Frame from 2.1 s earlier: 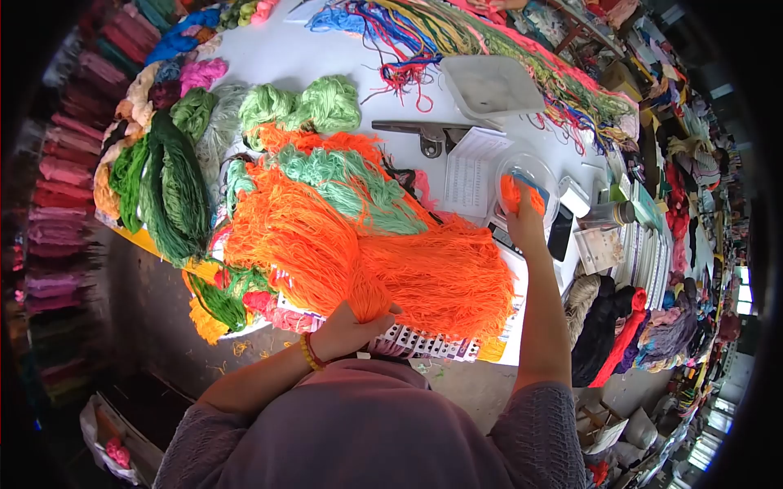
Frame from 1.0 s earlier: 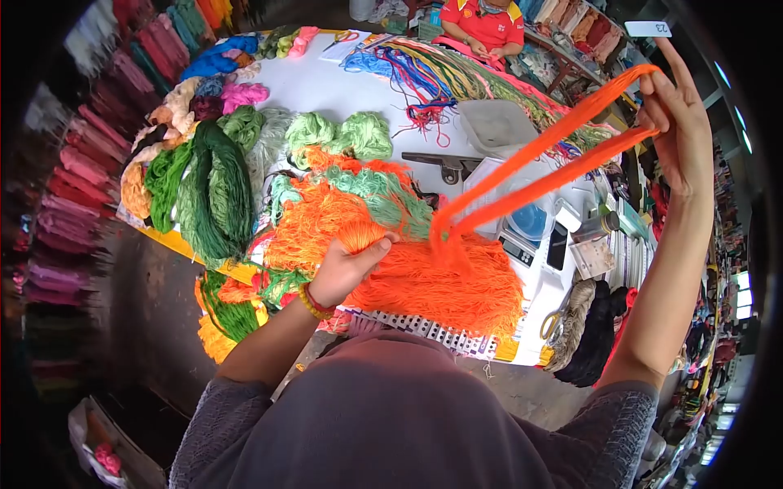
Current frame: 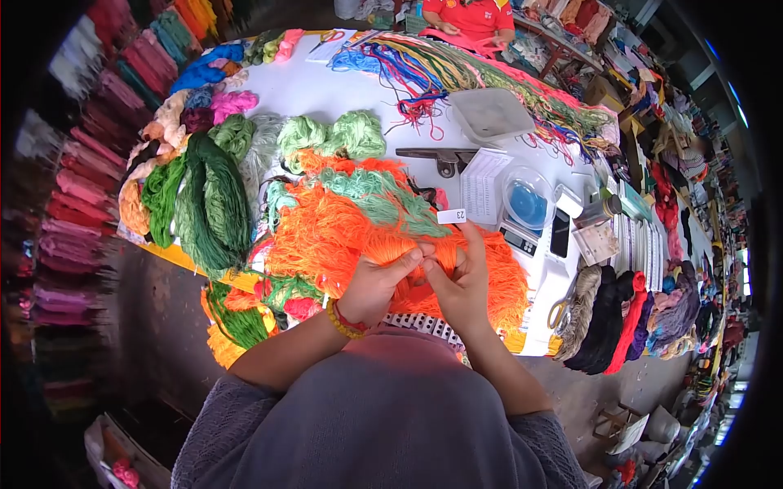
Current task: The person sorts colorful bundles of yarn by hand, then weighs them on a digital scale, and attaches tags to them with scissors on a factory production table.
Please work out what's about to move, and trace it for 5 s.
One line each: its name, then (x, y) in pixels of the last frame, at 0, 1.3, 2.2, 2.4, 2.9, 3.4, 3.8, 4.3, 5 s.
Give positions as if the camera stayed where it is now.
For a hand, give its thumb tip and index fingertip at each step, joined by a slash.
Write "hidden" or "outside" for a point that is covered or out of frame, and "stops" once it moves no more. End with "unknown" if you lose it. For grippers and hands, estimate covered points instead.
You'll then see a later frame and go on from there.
large orange yarn bundle: (361, 242) (366, 231) (376, 241) (376, 241) (289, 225) (273, 204) (336, 222) (351, 230) (343, 227)
small orange yarn skein: (447, 257) (445, 262) (439, 265) (441, 269) (519, 271) hidden hidden hidden hidden
white numbered tag: (451, 216) (457, 247) (438, 261) (434, 263) hidden hidden hidden hidden hidden
left hand: (414, 253)/(426, 244) (430, 242)/(447, 237) (428, 275)/(429, 277) (425, 274)/(426, 271) (240, 183)/(247, 191) (270, 162)/(290, 169) (376, 223)/(408, 232) (371, 258)/(390, 241) (337, 238)/(345, 241)
right hand: (431, 263)/(458, 221) (467, 258)/(462, 240) (439, 286)/(436, 282) (440, 268)/(444, 261) (600, 250)/(592, 256) (436, 263)/(431, 247) (380, 259)/(383, 257) (393, 258)/(392, 255) (443, 216)/(434, 238)

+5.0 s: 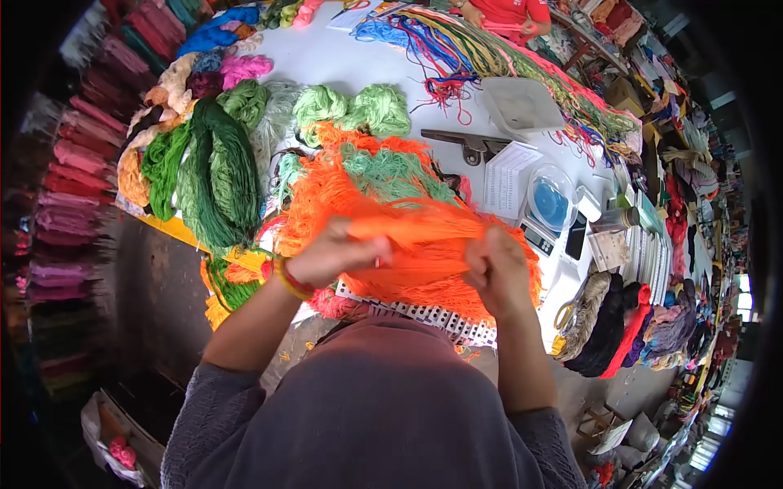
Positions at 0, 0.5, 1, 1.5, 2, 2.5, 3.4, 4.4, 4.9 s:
large orange yarn bundle: (385, 229) (294, 198) (221, 207) (408, 207) (499, 207) (434, 227) (456, 249) (454, 267) (450, 269)
small orange yarn skein: hidden (571, 249) (614, 310) (666, 259) (656, 171) (550, 198) stops
left hand: (378, 240)/(385, 243) (127, 156)/(134, 161) (98, 152)/(104, 153) (439, 172)/(440, 173) (543, 230)/(540, 237) (473, 253)/(472, 261) (503, 265)/(507, 267) (497, 287)/(502, 286) (498, 296)/(498, 285)
right hand: (498, 230)/(484, 251) (664, 255)/(656, 264) (702, 327)/(699, 334) (744, 247)/(740, 247) unknown

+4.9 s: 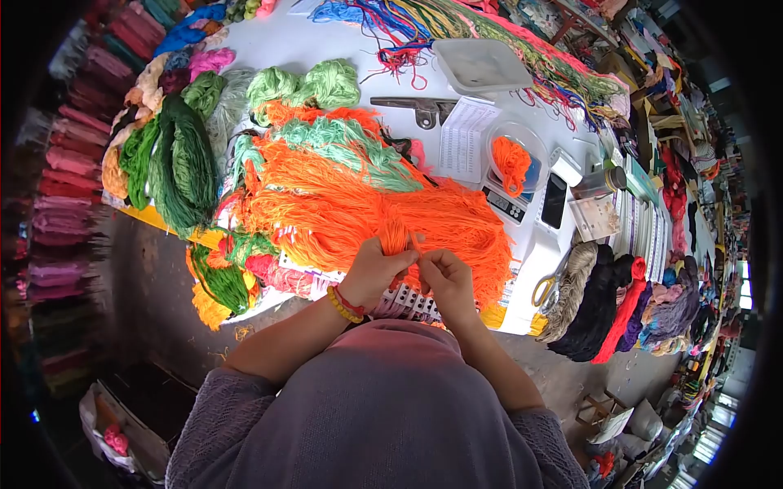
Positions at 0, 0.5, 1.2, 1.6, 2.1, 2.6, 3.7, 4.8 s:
large orange yarn bundle: (355, 222) (358, 222) (361, 218) (303, 188) (276, 197) (304, 193) (377, 222) (380, 230)
thin orange yarn strands: hidden hidden hidden (470, 139) (607, 94) (558, 132) hidden hidden
left hand: (416, 254)/(419, 241) (416, 250)/(421, 240) (419, 245)/(424, 237) (274, 202)/(277, 206) (229, 219)/(236, 222) (344, 217)/(350, 231) (424, 262)/(423, 275) (425, 269)/(425, 281)
right hand: (423, 262)/(421, 264) (433, 256)/(428, 261) (427, 259)/(427, 266) (608, 145)/(599, 152) unknown

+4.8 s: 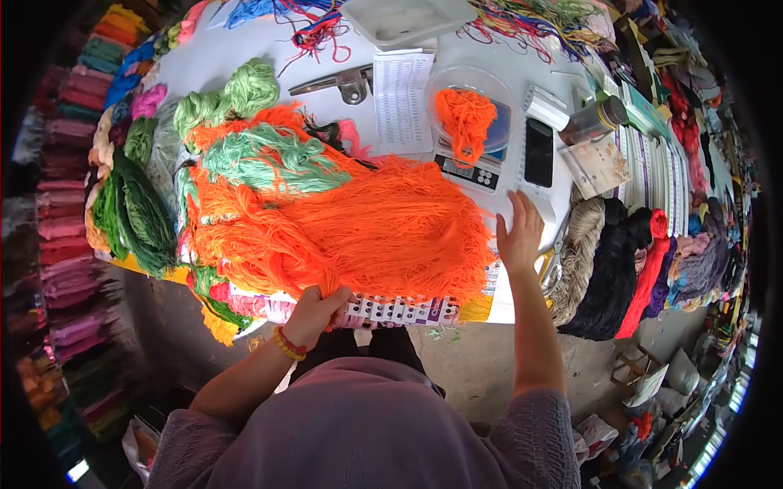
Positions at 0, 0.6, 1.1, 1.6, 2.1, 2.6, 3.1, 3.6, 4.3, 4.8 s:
large orange yarn bundle: (281, 254) (268, 248) (264, 244) (264, 243) (237, 240) (145, 254) (145, 263) (135, 266) (124, 255) (100, 250)
small orange yarn skein: (465, 117) (465, 117) (461, 113) (462, 112) (457, 111) (313, 268) (315, 280) (282, 282) (303, 270) hidden
white numbered tag: hidden (457, 143) (460, 115) (457, 130) (453, 99) (377, 142) (200, 285) (186, 344) hidden hidden
left hand: (346, 287)/(351, 301) (324, 280)/(330, 294) (321, 274)/(327, 288) (318, 271)/(325, 288) (287, 261)/(297, 278) (183, 304)/(195, 234) (195, 306)/(186, 278) (180, 324)/(191, 326) (134, 244)/(142, 246) (78, 214)/(92, 211)
right hand: (503, 216)/(512, 194) (466, 167)/(461, 143) (472, 143)/(464, 116) (466, 165)/(462, 128) (465, 132)/(451, 100) (235, 316)/(172, 215) (210, 288)/(206, 286) (205, 337)/(167, 339) (267, 282)/(279, 292) (159, 307)/(178, 284)

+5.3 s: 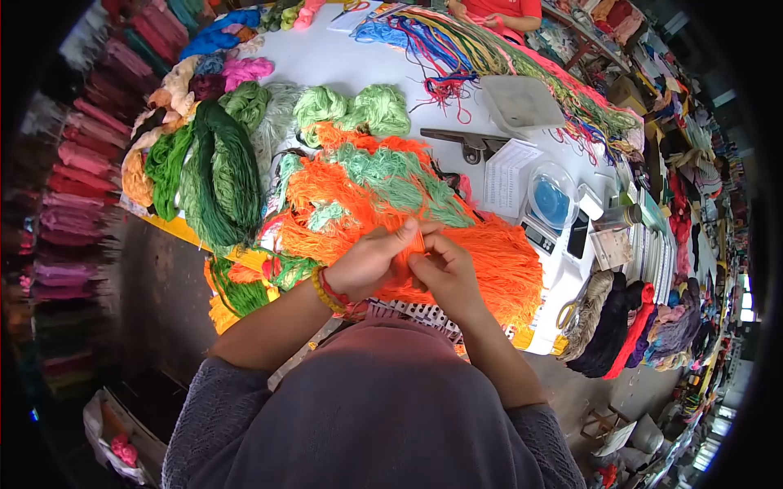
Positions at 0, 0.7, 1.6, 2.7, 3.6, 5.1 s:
large orange yarn bundle: (361, 214) (407, 227) (293, 212) (213, 200) (487, 202) (457, 244)
small orange yarn skein: hidden hidden (578, 260) (651, 340) (648, 175) (557, 202)
left hand: (410, 220)/(440, 234) (403, 237)/(411, 238) (218, 166)/(211, 187) (172, 115)/(173, 119) (510, 155)/(518, 161) (489, 274)/(490, 283)
right hand: (411, 258)/(412, 254) (429, 253)/(430, 259) (683, 261)/(663, 269) (717, 316)/(711, 323) (727, 150)/(726, 152) (558, 232)/(563, 217)

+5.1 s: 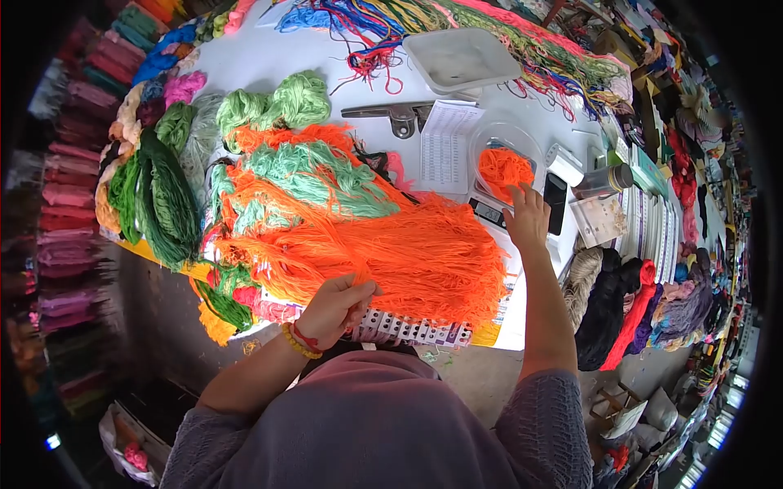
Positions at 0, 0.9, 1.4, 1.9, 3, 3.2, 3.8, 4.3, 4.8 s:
large orange yarn bundle: (324, 251) (311, 261) (308, 269) (243, 228) (224, 242) (239, 259) (267, 266) (294, 260) (348, 267)
small orange yarn skein: (504, 171) (452, 223) (454, 228) (500, 213) (676, 234) (665, 188) (517, 152) (503, 170) (503, 170)
left hand: (371, 284)/(376, 293) (399, 278)/(392, 283) (394, 285)/(392, 290) (214, 207)/(226, 208) (240, 220)/(247, 220) (295, 249)/(302, 254) (330, 286)/(334, 294) (364, 287)/(365, 298) (405, 290)/(404, 303)
right hand: (510, 208)/(515, 189) (411, 268)/(404, 281) (408, 280)/(405, 286) (621, 212)/(616, 224) unknown

